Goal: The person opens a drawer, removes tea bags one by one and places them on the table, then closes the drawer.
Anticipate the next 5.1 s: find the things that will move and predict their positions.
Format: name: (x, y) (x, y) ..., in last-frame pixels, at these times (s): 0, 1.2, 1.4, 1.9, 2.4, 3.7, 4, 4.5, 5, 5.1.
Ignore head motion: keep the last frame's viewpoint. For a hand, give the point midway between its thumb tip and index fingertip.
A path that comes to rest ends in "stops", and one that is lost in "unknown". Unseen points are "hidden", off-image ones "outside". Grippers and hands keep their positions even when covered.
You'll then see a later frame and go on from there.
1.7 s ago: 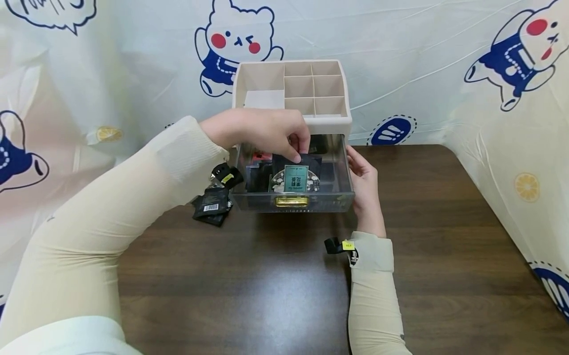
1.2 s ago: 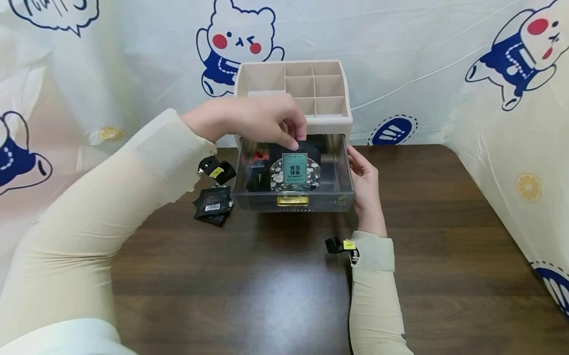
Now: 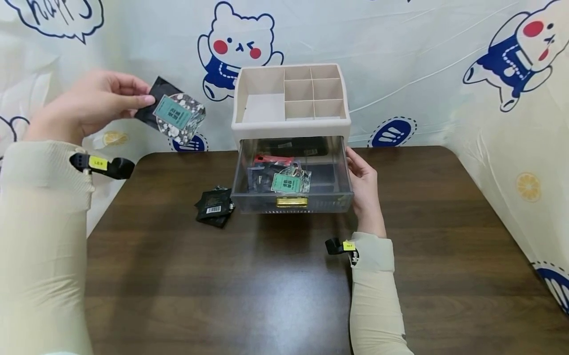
black tea bag with teal label: (172, 112) (209, 193) stops
left hand: (146, 99) (193, 188) (193, 191) (183, 157) (213, 103) (307, 172) (306, 175) (308, 176) (304, 174) (301, 178)

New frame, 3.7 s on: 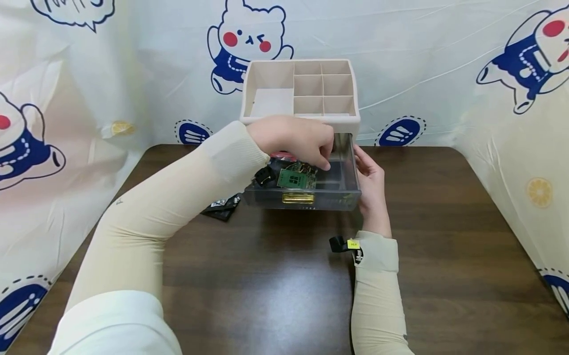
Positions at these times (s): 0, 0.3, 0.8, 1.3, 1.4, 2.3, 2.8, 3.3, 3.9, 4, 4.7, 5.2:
black tea bag with green label: (290, 178) (290, 178) (290, 178) (292, 180) (292, 180) (284, 169) (264, 149) (220, 151) (193, 178) (195, 183) (208, 196) (205, 201)
left hand: (314, 169) (313, 172) (315, 173) (312, 171) (308, 175) (301, 157) (281, 132) (231, 126) (196, 159) (198, 165) (203, 181) (195, 175)

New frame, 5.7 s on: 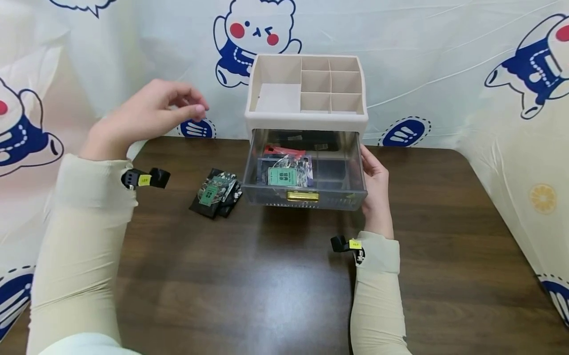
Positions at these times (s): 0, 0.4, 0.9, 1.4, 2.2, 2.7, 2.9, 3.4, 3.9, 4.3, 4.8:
black tea bag with green label: (282, 177) (282, 177) (282, 177) (282, 177) (282, 177) (284, 177) (285, 177) (285, 176) (288, 174) (289, 164) (265, 131)
left hand: (199, 113) (246, 117) (293, 127) (308, 151) (294, 164) (295, 161) (297, 161) (297, 163) (299, 157) (300, 143) (271, 102)

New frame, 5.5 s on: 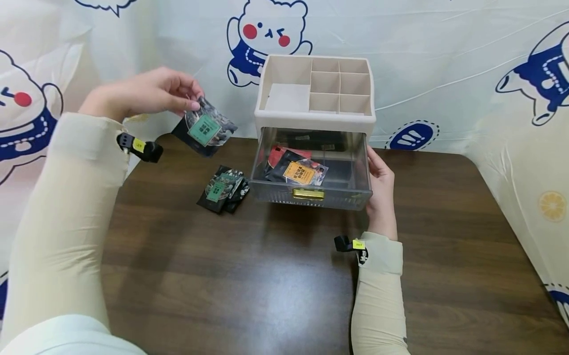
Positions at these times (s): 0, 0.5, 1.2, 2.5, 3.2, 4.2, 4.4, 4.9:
black tea bag with green label: (204, 129) (212, 163) (220, 175) (222, 184) stops
left hand: (192, 105) (196, 148) (205, 163) (214, 99) (335, 128) (328, 171) (323, 171) (315, 166)

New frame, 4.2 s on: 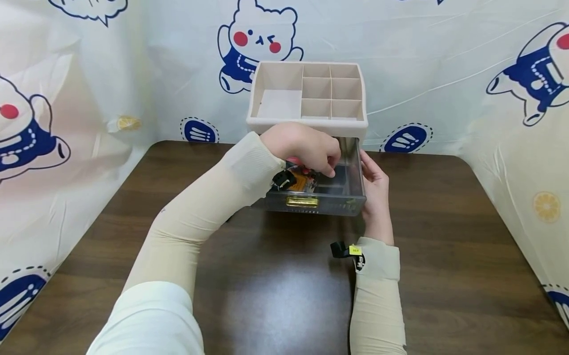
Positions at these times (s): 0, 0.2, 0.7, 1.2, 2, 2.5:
black tea bag with orange label: (297, 182) (297, 182) (288, 181) (285, 182) (285, 175) (263, 149)
left hand: (322, 176) (316, 176) (308, 171) (302, 175) (302, 164) (273, 127)

